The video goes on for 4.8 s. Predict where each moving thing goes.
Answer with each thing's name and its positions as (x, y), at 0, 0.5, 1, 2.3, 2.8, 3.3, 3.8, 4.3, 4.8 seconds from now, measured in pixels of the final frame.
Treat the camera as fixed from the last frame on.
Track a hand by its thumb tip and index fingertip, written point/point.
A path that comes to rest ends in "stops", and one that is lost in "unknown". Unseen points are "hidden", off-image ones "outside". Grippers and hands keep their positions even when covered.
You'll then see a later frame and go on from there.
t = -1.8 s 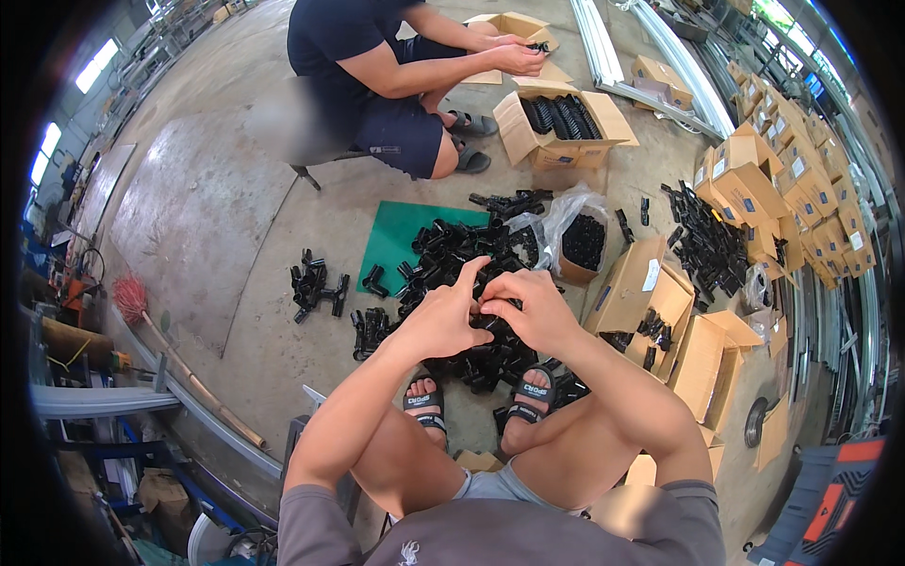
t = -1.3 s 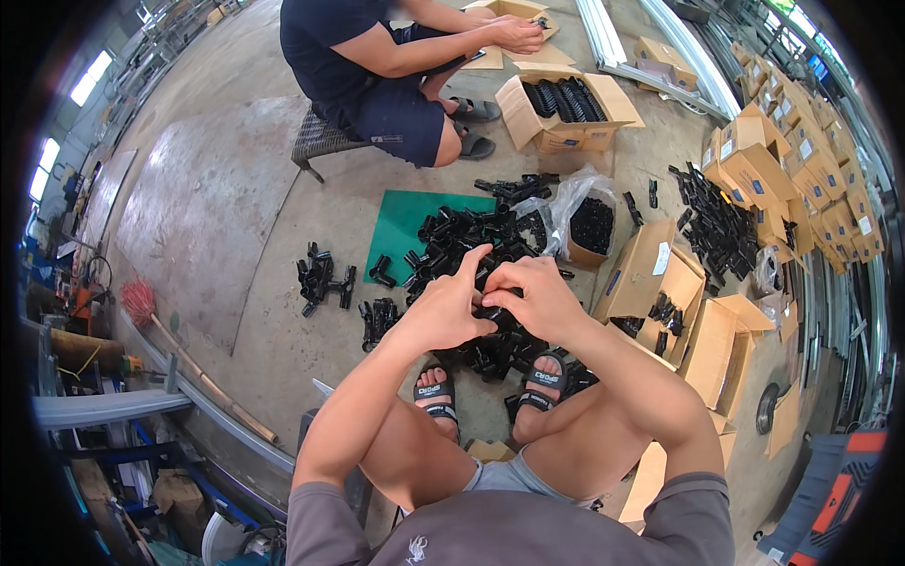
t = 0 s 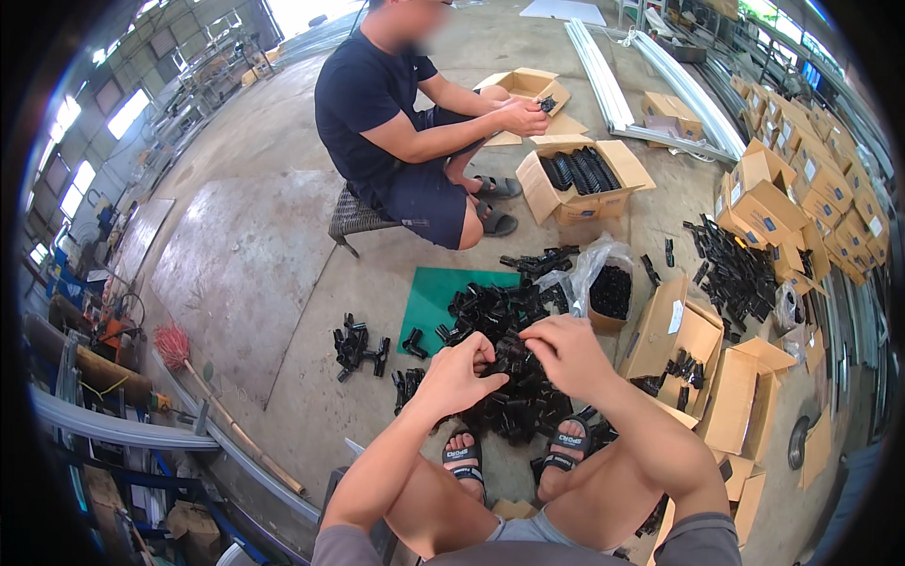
black metal pipe joint clamp: (489, 365) (471, 357) (477, 349) (509, 307) (529, 320) (526, 316) (528, 316) (531, 321) (497, 332)
left hand: (505, 381)/(485, 360) (480, 369)/(459, 357) (481, 366)/(464, 350) (513, 326)/(498, 314) (532, 347)/(513, 325) (533, 354)/(512, 328) (526, 354)/(508, 325) (531, 360)/(513, 331) (473, 353)/(503, 316)
right hand: (534, 344)/(529, 338) (580, 280)/(577, 279) (559, 305)/(560, 307) (555, 283)/(550, 274) (558, 334)/(555, 318) (552, 331)/(555, 325) (549, 333)/(551, 330) (556, 332)/(556, 332) (573, 321)/(565, 350)

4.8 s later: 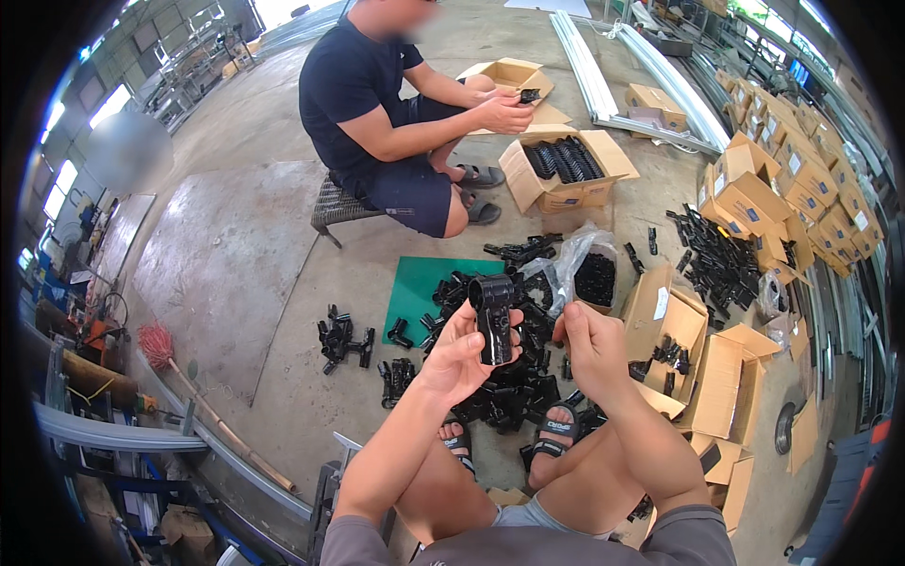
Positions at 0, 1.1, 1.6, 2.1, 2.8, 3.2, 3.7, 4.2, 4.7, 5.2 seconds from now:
black metal pipe joint clamp: (493, 317) (616, 369) hidden hidden hidden hidden hidden hidden hidden hidden
black metal pipe joint clamp: hidden hidden hidden (679, 360) (671, 355) (563, 327) (530, 315) (528, 306) (512, 323) (512, 303)
left hand: (470, 338)/(498, 301) (539, 376)/(529, 322) (506, 366)/(507, 337) (491, 367)/(491, 343) (541, 369)/(541, 349) (552, 339)/(550, 298) (524, 328)/(523, 297) (496, 311)/(508, 294) (491, 313)/(483, 285) (510, 329)/(497, 290)
right hand: (568, 305)/(559, 335) (616, 344)/(624, 355) (666, 380)/(676, 383) (670, 378)/(679, 357) (667, 365)/(676, 359) (551, 342)/(552, 320) (526, 321)/(524, 309) (556, 286)/(540, 289) (531, 315)/(522, 308) (527, 329)/(525, 286)

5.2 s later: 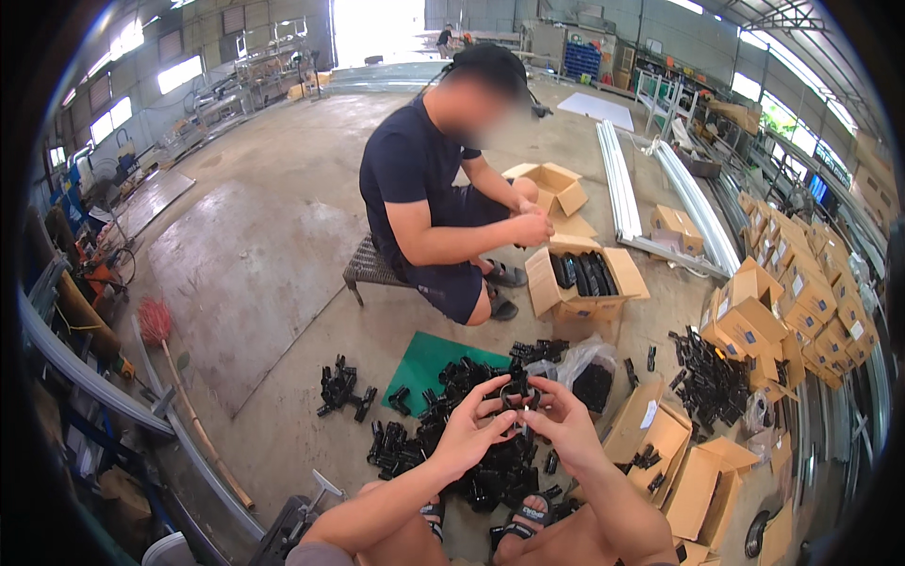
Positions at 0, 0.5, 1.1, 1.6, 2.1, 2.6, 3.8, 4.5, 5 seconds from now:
black metal pipe joint clamp: (518, 392) (520, 414) (516, 421) (519, 420) (490, 418) (477, 412) (480, 440) (482, 429) (480, 431)
left hand: (512, 413)/(506, 379) (523, 444)/(517, 388) (521, 450)/(521, 398) (521, 452)/(517, 400) (493, 442)/(489, 395) (479, 433)/(472, 389) (482, 457)/(503, 423) (475, 445)/(496, 420) (475, 445)/(496, 423)
right hand: (526, 416)/(531, 380) (522, 421)/(530, 390) (519, 432)/(525, 403) (518, 429)/(523, 401) (609, 382)/(610, 381) (590, 407)/(589, 405) (592, 414)/(592, 414) (527, 422)/(524, 420) (526, 419)/(526, 420)

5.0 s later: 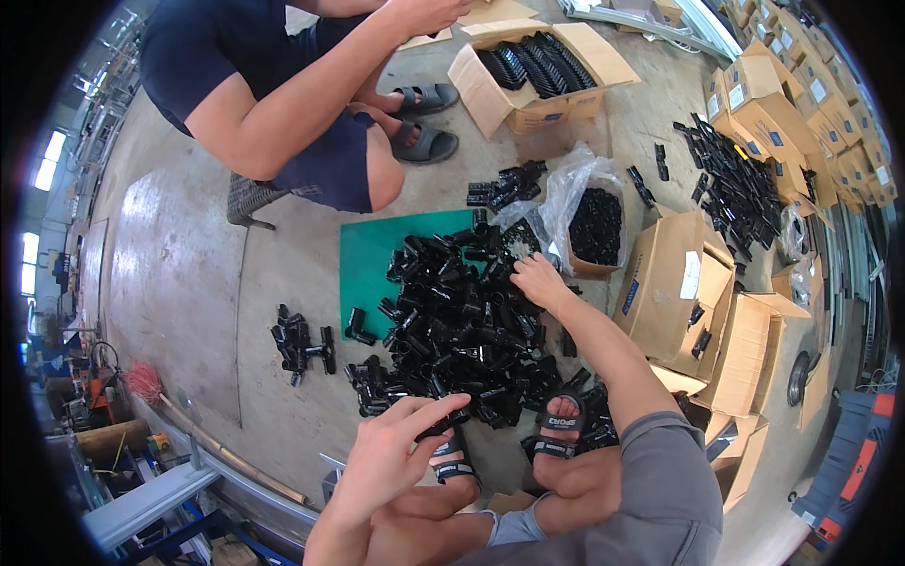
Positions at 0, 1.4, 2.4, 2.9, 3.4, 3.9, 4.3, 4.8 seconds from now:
black metal pipe joint clamp: (443, 419) (448, 449) (430, 434) (403, 427) (410, 421) (401, 422) (403, 417) (368, 401)
left hand: (444, 440)/(461, 399) (448, 457)/(434, 385) (437, 451)/(406, 429) (409, 449)/(382, 427) (409, 447)/(390, 417) (404, 447)/(384, 419) (404, 442)/(382, 418) (377, 428)/(355, 399)
right hand: (520, 282)/(520, 284) (462, 453)/(455, 451) (506, 366)/(501, 357) (520, 245)/(520, 243) (499, 243)/(509, 238) (501, 246)/(495, 244) (504, 241)/(503, 240) (450, 387)/(435, 362)

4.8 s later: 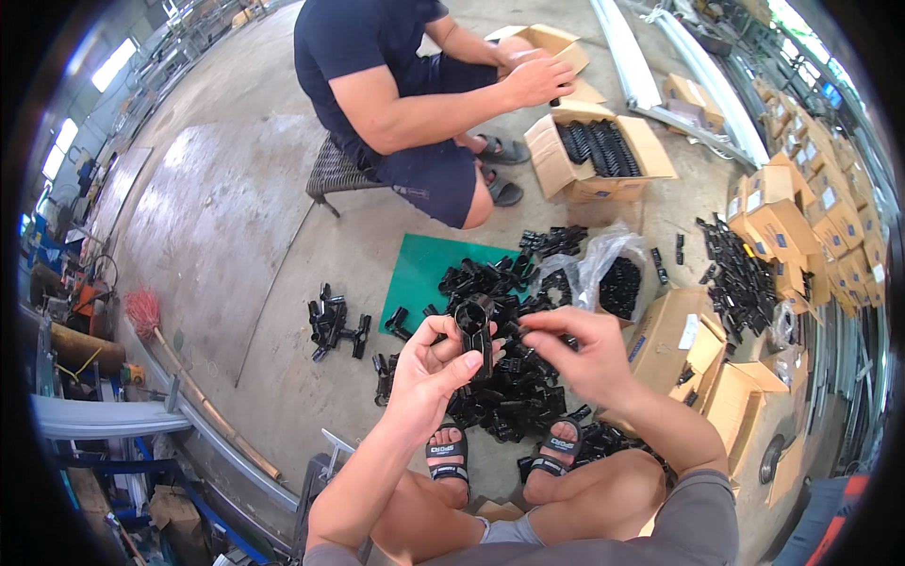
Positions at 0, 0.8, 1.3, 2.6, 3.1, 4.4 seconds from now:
black metal pipe joint clamp: (475, 335) (536, 394) (544, 394) (455, 406) (291, 384) (364, 322)
left hand: (478, 356)/(459, 336) (543, 428)/(510, 402) (550, 423)/(518, 394) (451, 423)/(432, 384) (281, 365)/(279, 329) (364, 333)/(351, 313)
right hand: (534, 340)/(529, 319) (564, 410)/(566, 389) (572, 404)/(576, 399) (590, 380)/(582, 380) (540, 371)/(541, 373) (641, 278)/(643, 277)

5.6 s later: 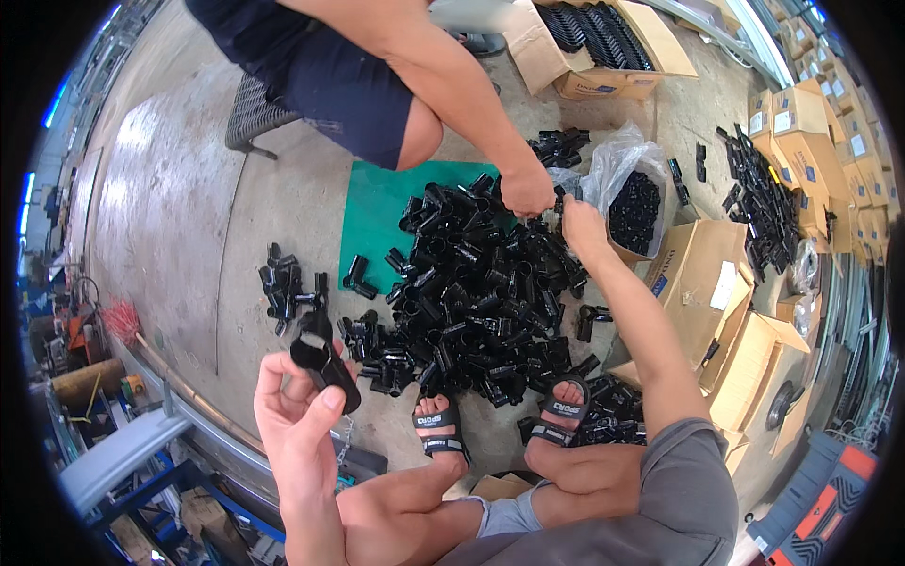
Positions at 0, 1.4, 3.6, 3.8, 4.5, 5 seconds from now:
black metal pipe joint clamp: (324, 362) (503, 508) (533, 506) (531, 512) (657, 441) hidden
left hand: (336, 394)/(302, 361) (520, 523)/(461, 499) (537, 528)/(491, 505) (533, 529)/(486, 507) (622, 564)/(673, 539) unknown
right hand: (569, 213)/(570, 209) (556, 517)/(556, 503) (566, 516)/(581, 502) (568, 528)/(576, 513) (683, 415)/(678, 407) (671, 423)/(674, 435)

